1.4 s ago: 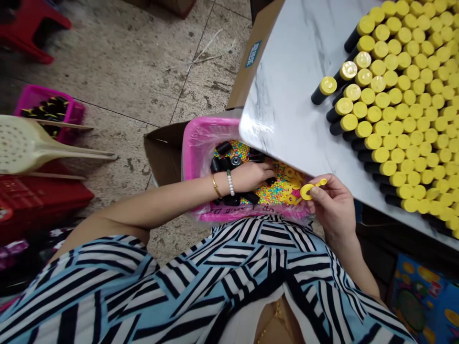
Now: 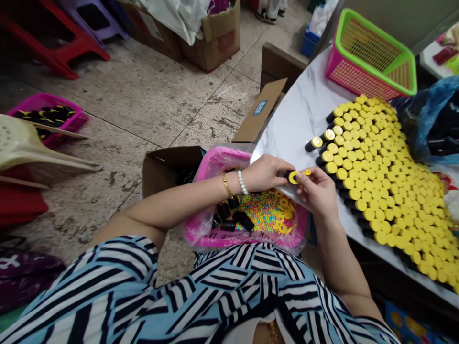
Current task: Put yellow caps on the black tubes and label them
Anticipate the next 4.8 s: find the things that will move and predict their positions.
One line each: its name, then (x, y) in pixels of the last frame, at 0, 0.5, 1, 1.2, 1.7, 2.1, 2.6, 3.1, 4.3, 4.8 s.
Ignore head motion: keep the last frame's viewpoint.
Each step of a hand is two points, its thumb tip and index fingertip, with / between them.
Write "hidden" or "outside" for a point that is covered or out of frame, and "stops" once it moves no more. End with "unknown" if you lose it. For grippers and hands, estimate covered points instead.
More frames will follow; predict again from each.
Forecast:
black tube: (286, 175) (288, 177) (289, 179) (289, 184) (289, 182) (286, 180) (300, 136) (310, 138) stops
yellow cap: (294, 177) (294, 177) (294, 178) (295, 182) (295, 181) (292, 179) (307, 133) (317, 133) stops
left hand: (286, 180)/(296, 176) (298, 176)/(294, 180) (297, 188)/(296, 175) (297, 189)/(296, 181) (296, 189)/(294, 182) (294, 188)/(292, 181) (303, 145)/(300, 141) (261, 181)/(262, 182) (263, 216)/(269, 211) unknown
right hand: (298, 175)/(301, 178) (296, 170)/(300, 175) (306, 172)/(299, 172) (312, 171)/(301, 172) (303, 178)/(299, 173) (292, 175)/(293, 163) (310, 182)/(308, 176) (284, 205)/(280, 199) (287, 213)/(289, 204) (280, 215)/(277, 212)

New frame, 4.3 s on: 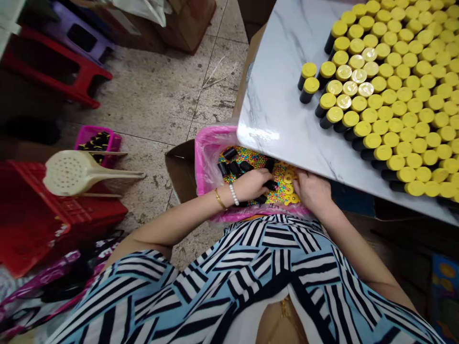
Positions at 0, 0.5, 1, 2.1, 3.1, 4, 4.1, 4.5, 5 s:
black tube: (270, 184) hidden hidden (268, 184) (273, 175) (269, 137) stops
yellow cap: hidden hidden (280, 189) (309, 176) (314, 177) (272, 135) stops
right hand: (294, 181)/(295, 172) (287, 185)/(285, 182) (281, 190)/(282, 191) (312, 176)/(309, 167) (317, 172)/(313, 166) (271, 129)/(275, 129) stops

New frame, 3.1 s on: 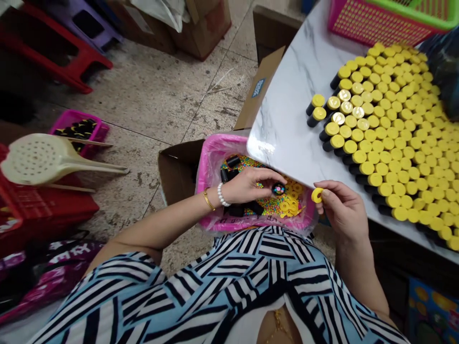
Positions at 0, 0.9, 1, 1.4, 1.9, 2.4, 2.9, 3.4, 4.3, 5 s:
black tube: (278, 188) (279, 153) (279, 153) (279, 153) (280, 155) (281, 153) (278, 154) (280, 156) (277, 161) (305, 135)
yellow cap: (317, 195) (284, 152) (284, 152) (284, 153) (285, 153) (287, 152) (284, 153) (285, 154) (285, 158) (313, 135)
left hand: (274, 192)/(284, 182) (280, 161)/(286, 150) (279, 161)/(286, 151) (280, 161)/(286, 151) (287, 150)/(286, 153) (283, 162)/(287, 156) (287, 160)/(287, 159) (290, 158)/(289, 148) (286, 165)/(289, 159) (310, 146)/(309, 130)
right hand: (321, 191)/(316, 184) (284, 147)/(285, 147) (283, 146)/(285, 147) (283, 146)/(286, 148) (283, 147)/(285, 149) (287, 146)/(287, 147) (285, 149)/(287, 150) (287, 146)/(292, 145) (280, 149)/(287, 149) (303, 189)/(301, 186)

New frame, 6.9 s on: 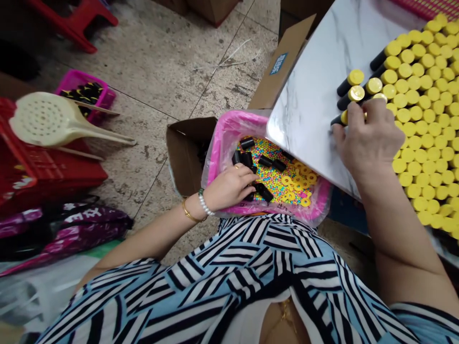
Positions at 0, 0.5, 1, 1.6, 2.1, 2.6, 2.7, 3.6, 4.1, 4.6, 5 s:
yellow cap: (346, 118) (354, 113) stops
black tube: hidden hidden hidden (284, 164) (285, 175) (286, 184) (287, 184) (303, 143) (305, 151) (302, 143) (304, 148)
yellow cap: hidden hidden hidden hidden hidden (316, 193) (317, 194) (314, 145) (314, 149) (312, 141) (312, 145)
left hand: (255, 188)/(259, 178) (276, 169)/(279, 161) (289, 160)/(291, 151) (283, 178)/(286, 175) (284, 179)/(285, 178) (285, 186)/(292, 182) (285, 187)/(292, 180) (309, 150)/(316, 141) (318, 134)/(318, 143) (312, 152)/(319, 141) (316, 155)/(323, 145)
right hand: (340, 124)/(350, 106) (300, 191)/(294, 178) (308, 182)/(310, 171) (300, 186)/(298, 178) (292, 193)/(291, 190) (316, 196)/(311, 191) (316, 198)/(311, 192) (316, 139)/(317, 135) (317, 137)/(320, 136) (330, 144)/(322, 141) (332, 140)/(317, 138)

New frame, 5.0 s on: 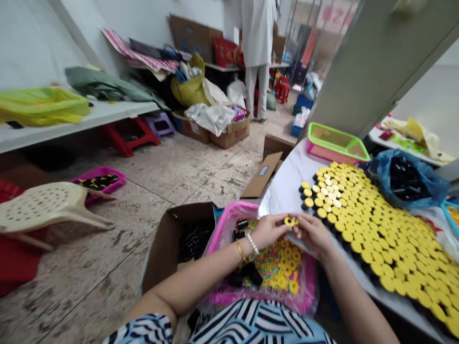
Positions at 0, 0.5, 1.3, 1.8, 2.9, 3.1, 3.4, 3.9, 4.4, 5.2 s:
black tube: (285, 224) (282, 223) (298, 201) stops
yellow cap: (290, 222) (287, 222) (301, 197) stops
black tube: hidden hidden (257, 240) (270, 249) (274, 257) (276, 259) (279, 259) (288, 217) (285, 219) (284, 218)
yellow cap: hidden hidden hidden hidden (303, 275) (308, 278) (304, 274) (299, 226) (290, 218) (290, 218)
left hand: (292, 227)/(296, 221) (290, 226)/(293, 222) (257, 247)/(262, 238) (274, 256)/(264, 247) (273, 259)/(281, 253) (274, 260)/(283, 256) (277, 262)/(284, 257) (288, 221)/(289, 214) (288, 221)/(289, 215) (289, 218)/(294, 215)
right hand: (298, 217)/(291, 216) (291, 217)/(293, 208) (296, 264)/(294, 258) (285, 244)/(285, 237) (304, 276)/(303, 268) (308, 278)/(308, 273) (306, 275)/(306, 269) (301, 221)/(302, 221) (291, 208)/(295, 215) (300, 212)/(294, 214)

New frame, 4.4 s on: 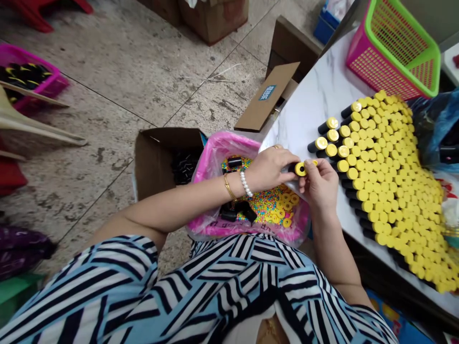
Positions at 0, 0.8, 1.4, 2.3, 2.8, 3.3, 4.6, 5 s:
black tube: (292, 168) (292, 168) (295, 173) (297, 168) (321, 163) stops
yellow cap: (301, 169) (301, 169) (301, 170) (305, 167) (330, 160) stops
black tube: hidden hidden hidden hidden hidden (245, 200) (267, 202) (267, 201)
yellow cap: hidden hidden hidden hidden hidden (280, 204) (287, 215) (284, 219)
left hand: (297, 172)/(300, 165) (302, 171)/(309, 167) (303, 175)/(307, 169) (302, 179)/(304, 162) (321, 175)/(320, 171) (249, 207)/(246, 196) (264, 206)/(274, 202) (264, 204)/(274, 200)
right hand: (309, 159)/(309, 167) (320, 166)/(308, 166) (302, 163)/(308, 166) (313, 186)/(325, 170) (315, 217)/(312, 209) (280, 207)/(283, 202) (288, 212)/(288, 209) (287, 217)/(287, 216)

